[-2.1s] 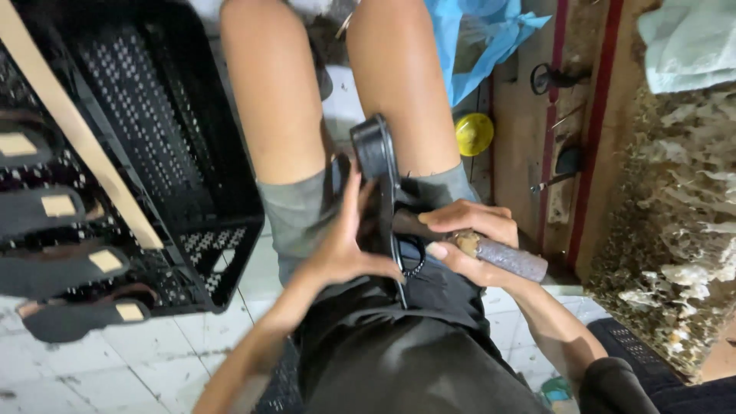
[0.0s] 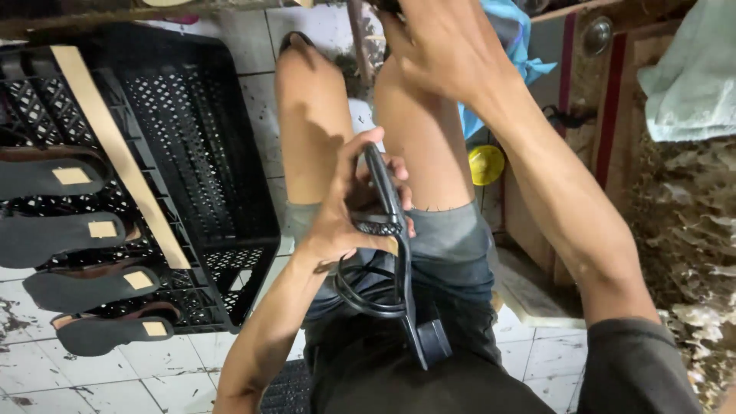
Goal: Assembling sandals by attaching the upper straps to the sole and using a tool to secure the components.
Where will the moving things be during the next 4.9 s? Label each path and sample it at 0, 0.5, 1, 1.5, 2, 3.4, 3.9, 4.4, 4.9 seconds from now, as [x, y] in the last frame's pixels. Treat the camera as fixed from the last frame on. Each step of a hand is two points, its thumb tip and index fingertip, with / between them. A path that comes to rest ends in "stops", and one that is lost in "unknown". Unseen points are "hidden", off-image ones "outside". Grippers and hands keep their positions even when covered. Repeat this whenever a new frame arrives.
black strappy heeled sandal: [393, 255] [391, 247] [411, 274] [422, 264] [365, 167] [375, 153] [390, 174] stops
hammer tool with dark cylindrical grip: [386, 6] hidden hidden hidden hidden outside stops
left hand: [394, 247]/[375, 135] [405, 253]/[381, 136] [390, 254]/[405, 230] [400, 251]/[419, 229] [295, 194]/[371, 159] [393, 190]/[383, 174] [403, 209]/[400, 210] [397, 225]/[381, 229] [405, 198]/[388, 221]

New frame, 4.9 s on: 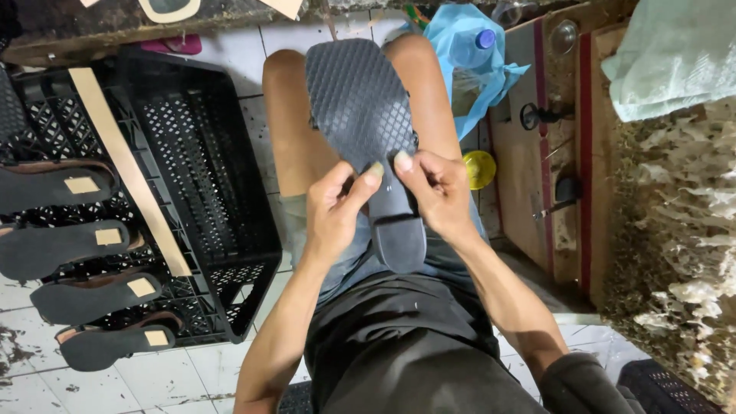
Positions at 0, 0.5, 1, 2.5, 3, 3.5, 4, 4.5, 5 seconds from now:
black strappy heeled sandal: [370, 153] [363, 168] [376, 219] [355, 193] [329, 156] [320, 161] [356, 124] [311, 92] outside
left hand: [382, 171]/[369, 195] [355, 172]/[355, 161] [354, 198]/[365, 214] [354, 210]/[336, 149] [271, 160]/[282, 171] [291, 177]/[293, 143] [371, 207]/[351, 159] [335, 166]/[319, 145] [274, 71]/[262, 65]
right hand: [400, 158]/[412, 192] [384, 215]/[407, 216] [397, 266]/[409, 258] [415, 221]/[415, 182] [385, 237]/[387, 220] [369, 234]/[368, 229] [364, 234]/[372, 203] [339, 209]/[358, 143] [291, 123]/[292, 76]

